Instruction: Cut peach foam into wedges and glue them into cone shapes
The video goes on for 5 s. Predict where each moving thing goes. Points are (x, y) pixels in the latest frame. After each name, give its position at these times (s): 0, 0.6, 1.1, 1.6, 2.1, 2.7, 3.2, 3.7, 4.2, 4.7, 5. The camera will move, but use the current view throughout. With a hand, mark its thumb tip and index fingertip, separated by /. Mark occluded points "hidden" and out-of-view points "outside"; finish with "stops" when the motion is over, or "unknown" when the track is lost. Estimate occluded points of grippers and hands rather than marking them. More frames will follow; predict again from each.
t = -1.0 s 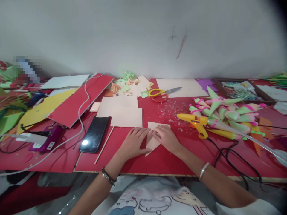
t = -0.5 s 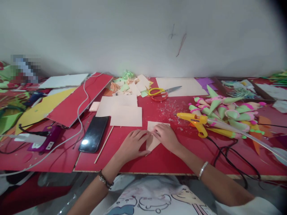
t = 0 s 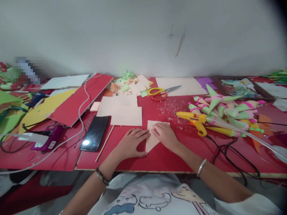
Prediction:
folded peach foam sheet: (154, 134) (156, 133) (156, 133) (156, 134) (159, 135) (154, 147) (154, 139) stops
left hand: (147, 155)/(151, 134) (146, 155)/(151, 134) (146, 155)/(151, 133) (147, 157)/(152, 135) (155, 140)/(155, 139) (147, 149)/(152, 146) (148, 148)/(148, 147) (143, 146)/(137, 148) (140, 147)/(149, 143) (137, 152)/(146, 147) (130, 152)/(141, 149)
right hand: (152, 129)/(154, 132) (157, 157)/(148, 152) (177, 140)/(169, 135) (168, 137)/(163, 129) (169, 141)/(165, 137) (166, 149)/(156, 146) (156, 148)/(155, 150) (155, 143)/(157, 144) (155, 142)/(159, 144) (154, 144)/(161, 140) (166, 142)/(169, 140)

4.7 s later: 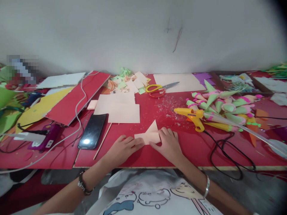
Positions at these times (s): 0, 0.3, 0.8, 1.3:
folded peach foam sheet: (150, 136) (150, 136) (148, 138) (155, 141)
left hand: (134, 149)/(144, 144) (128, 150)/(139, 146) (129, 153)/(139, 147) (146, 142)/(147, 137)
right hand: (152, 141)/(158, 137) (163, 139)/(167, 136) (152, 143)/(146, 133) (159, 130)/(153, 137)

